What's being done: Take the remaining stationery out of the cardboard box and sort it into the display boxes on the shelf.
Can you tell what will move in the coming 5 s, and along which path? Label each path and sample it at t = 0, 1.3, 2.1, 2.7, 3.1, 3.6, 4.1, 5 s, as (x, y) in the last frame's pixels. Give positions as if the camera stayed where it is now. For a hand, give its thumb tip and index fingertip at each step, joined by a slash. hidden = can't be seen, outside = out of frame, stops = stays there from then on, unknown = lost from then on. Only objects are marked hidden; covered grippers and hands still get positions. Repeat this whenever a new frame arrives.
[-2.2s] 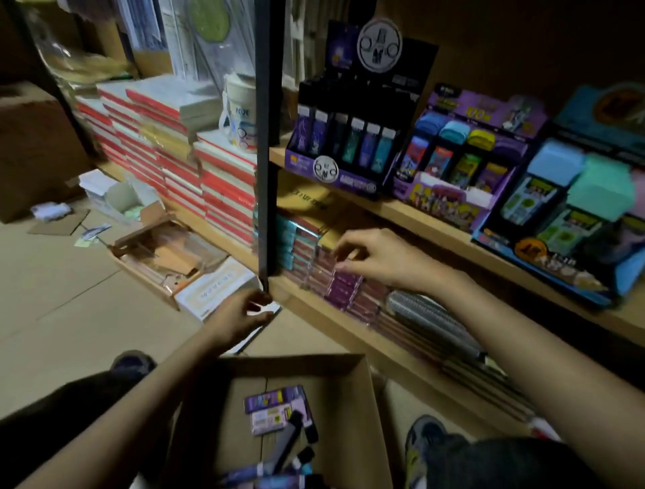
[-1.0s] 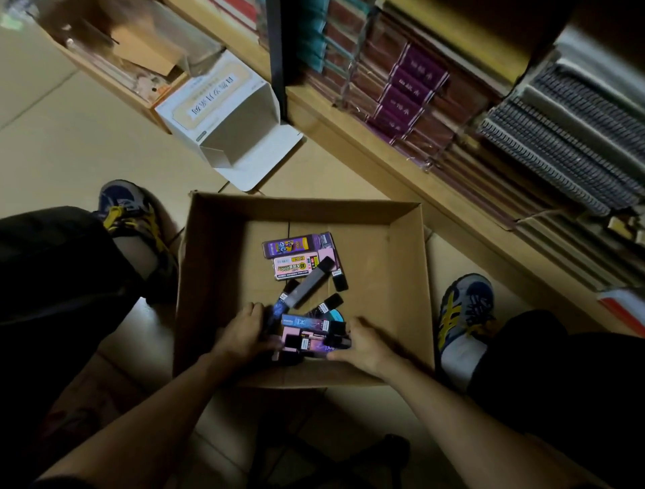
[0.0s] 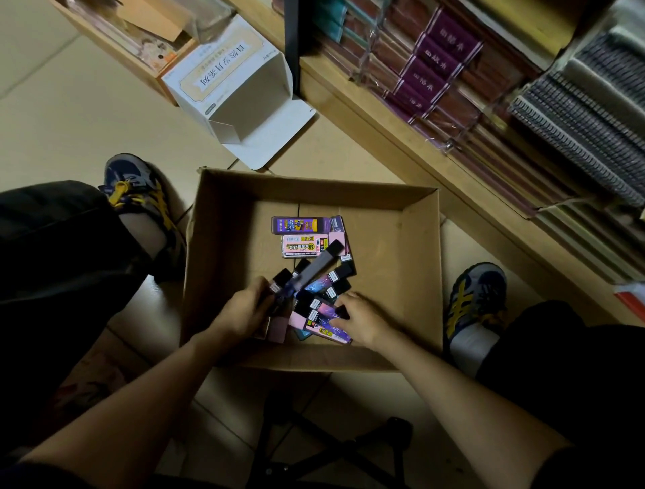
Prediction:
bunch of black-capped lead tubes: (302, 287) (290, 269) (302, 268) (328, 243) (363, 216) outside hidden hidden
violet black-capped lead tube: hidden hidden hidden (358, 227) (396, 187) outside hidden hidden
blue black-capped lead tube: hidden hidden hidden hidden hidden (390, 111) outside outside
left hand: (273, 295)/(271, 291) (295, 273)/(277, 264) (312, 289)/(304, 272) (342, 247)/(338, 240) (378, 222)/(365, 200) outside unknown
right hand: (329, 322)/(334, 308) (358, 266)/(354, 275) (306, 263)/(309, 261) (337, 227)/(335, 226) (378, 175)/(366, 176) outside unknown

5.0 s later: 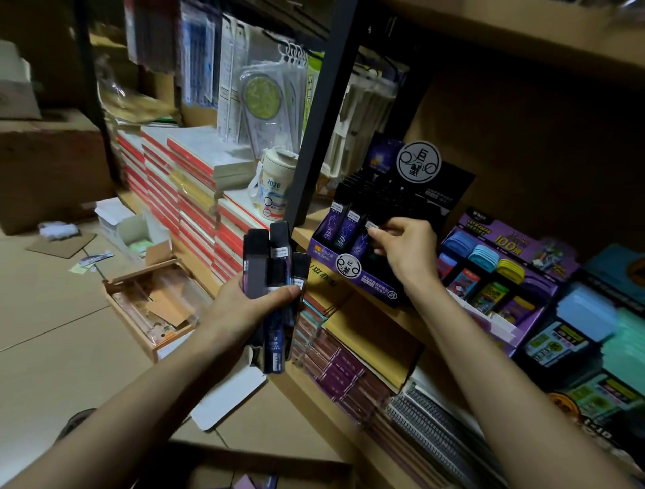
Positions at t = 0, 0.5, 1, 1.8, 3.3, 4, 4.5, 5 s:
bunch of black-capped lead tubes: (272, 287) (283, 294) (253, 280) (262, 282) (263, 285) (277, 280) (280, 279) (294, 286)
dark red black-capped lead tube: (298, 277) (311, 287) (346, 214) hidden (328, 225) stops
blue-pink black-capped lead tube: hidden (293, 264) (267, 251) (284, 253) (342, 234) stops
blue black-capped lead tube: (274, 341) (289, 349) (260, 330) (259, 332) (277, 326) (399, 249) (367, 246) (371, 248)
left hand: (297, 289)/(286, 276) (312, 294)/(301, 277) (284, 280)/(273, 267) (290, 280)/(284, 268) (283, 268)/(283, 267) (301, 275)/(308, 286) (301, 273)/(303, 282) (319, 280)/(324, 279)
right hand: (370, 228)/(373, 232) (318, 263)/(317, 273) (368, 189)/(371, 182) (329, 207)/(332, 231) (356, 224)/(356, 233) (400, 232)/(406, 228) (372, 236)/(373, 238) (372, 250)/(372, 250)

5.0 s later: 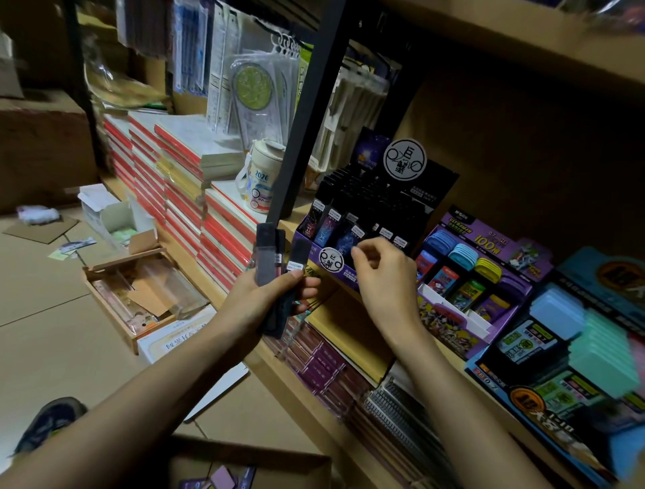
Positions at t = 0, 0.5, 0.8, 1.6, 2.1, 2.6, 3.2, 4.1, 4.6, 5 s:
light blue black-capped lead tube: (292, 277) (373, 256) (382, 243) hidden hidden hidden hidden hidden hidden hidden
pink-purple black-capped lead tube: hidden hidden hidden (300, 268) (373, 249) (361, 239) (356, 244) stops
teal black-capped lead tube: hidden hidden hidden hidden hidden hidden (318, 278) (396, 251) (392, 254) (393, 259)
left hand: (299, 271)/(305, 271) (305, 274)/(309, 277) (302, 270)/(300, 291) (306, 271)/(313, 275) (294, 264)/(305, 276) (279, 251)/(297, 269) (320, 282)/(326, 281) (330, 257)/(304, 217) (326, 260)/(304, 219) (296, 279)/(279, 245)
right hand: (354, 244)/(354, 244) (409, 227)/(410, 222) (401, 211)/(402, 205) (363, 243)/(358, 252) (399, 217)/(401, 210) (378, 215)/(379, 208) (350, 255)/(346, 256) (406, 213)/(410, 206) (399, 222)/(401, 216) (402, 234)/(413, 227)

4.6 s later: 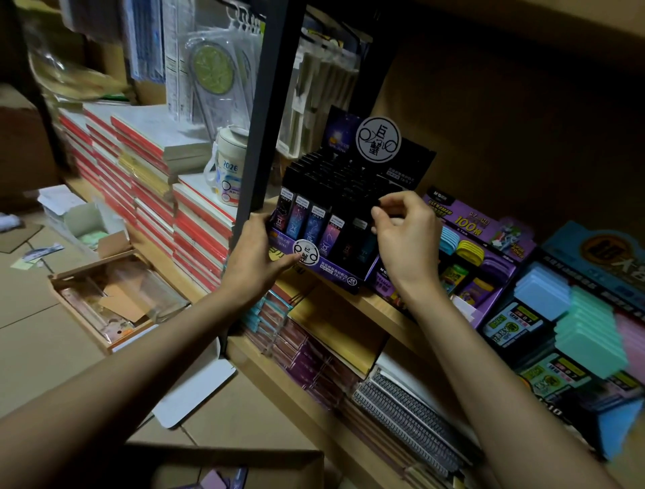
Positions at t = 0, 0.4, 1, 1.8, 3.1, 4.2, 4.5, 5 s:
pink-capped lead case: (212, 481) (212, 481) outside outside (274, 301) (270, 299) (271, 299) (280, 303)
purple cartoon lead case: outside outside outside hidden hidden hidden hidden (324, 284)
purple black-capped lead tube: (240, 478) (240, 478) (240, 478) outside (307, 319) (378, 246) (370, 250) (370, 248)
left hand: (301, 253)/(275, 210) (268, 275)/(248, 240) outside outside (302, 311)/(295, 289) (283, 299)/(289, 279) (285, 298)/(293, 282) (296, 302)/(303, 286)
right hand: (375, 207)/(377, 200) (378, 220)/(390, 212) outside outside (306, 329)/(307, 315) (392, 226)/(395, 208) (379, 231)/(381, 220) (359, 238)/(350, 264)

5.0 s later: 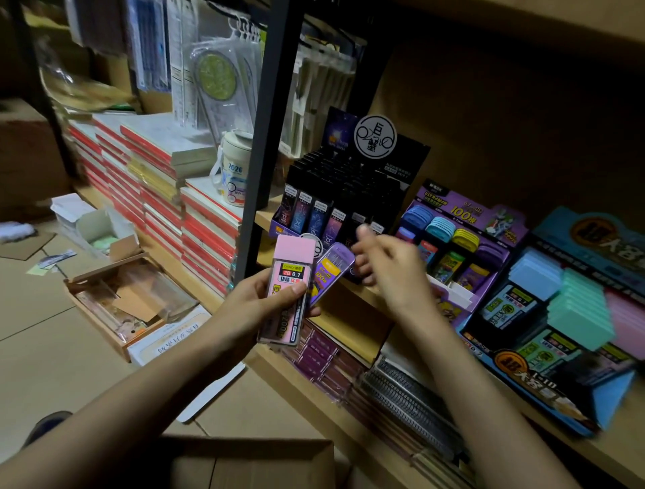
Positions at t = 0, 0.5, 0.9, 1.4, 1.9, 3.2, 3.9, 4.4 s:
pink-capped lead case: (288, 288) (307, 290) (310, 292) (339, 300) (521, 337) (615, 364) stops
purple cartoon lead case: (329, 272) (477, 237) (480, 267) (477, 276) stops
left hand: (303, 288)/(308, 276) (323, 293)/(325, 276) (325, 294)/(328, 280) (352, 307)/(354, 287) (526, 368)/(517, 338) (433, 401)/(437, 384) outside outside
right hand: (360, 229)/(352, 254) (496, 213)/(498, 196) (493, 242)/(496, 226) (464, 244)/(469, 233) (561, 324)/(576, 307) (578, 398)/(574, 377) outside outside

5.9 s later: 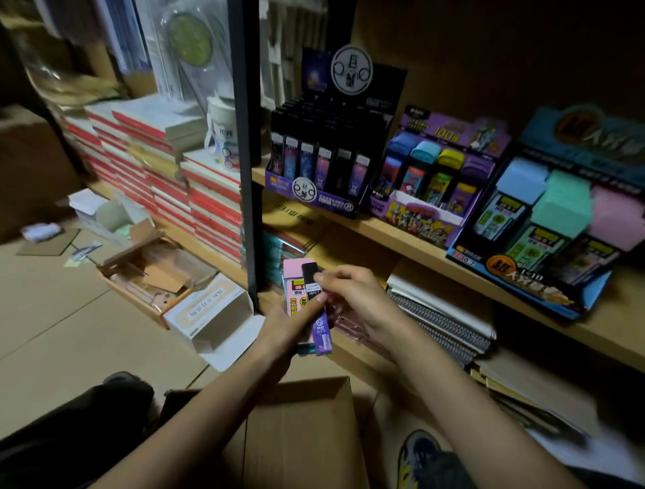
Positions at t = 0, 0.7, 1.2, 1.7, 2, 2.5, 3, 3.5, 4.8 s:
purple black-capped lead tube: (317, 311) (345, 158) (341, 173) (347, 176) (347, 176) (347, 176) (347, 176) (347, 176) hidden
pink-capped lead case: (298, 297) (280, 212) (275, 211) (316, 221) (380, 239) (544, 223) (630, 241) (600, 256) (600, 242)
pink-capped lead case: hidden hidden hidden hidden hidden (517, 247) (533, 252) (542, 256) (373, 177)
teal cartoon lead case: (305, 348) (286, 259) (281, 259) (310, 270) (362, 289) (452, 259) (456, 263) (463, 268) (383, 253)
left hand: (327, 300)/(329, 292) (289, 204)/(296, 207) (286, 203)/(293, 205) (329, 214)/(335, 218) (393, 238)/(398, 236) (460, 230)/(478, 244) (466, 234)/(480, 247) (474, 241)/(489, 249) (384, 212)/(372, 200)
right hand: (315, 278)/(314, 281) (352, 134)/(356, 125) (349, 151)/(351, 142) (342, 175)/(347, 195) (388, 226)/(397, 221) (561, 211)/(572, 197) (633, 238)/outside (604, 254)/(617, 256) (381, 237)/(383, 226)

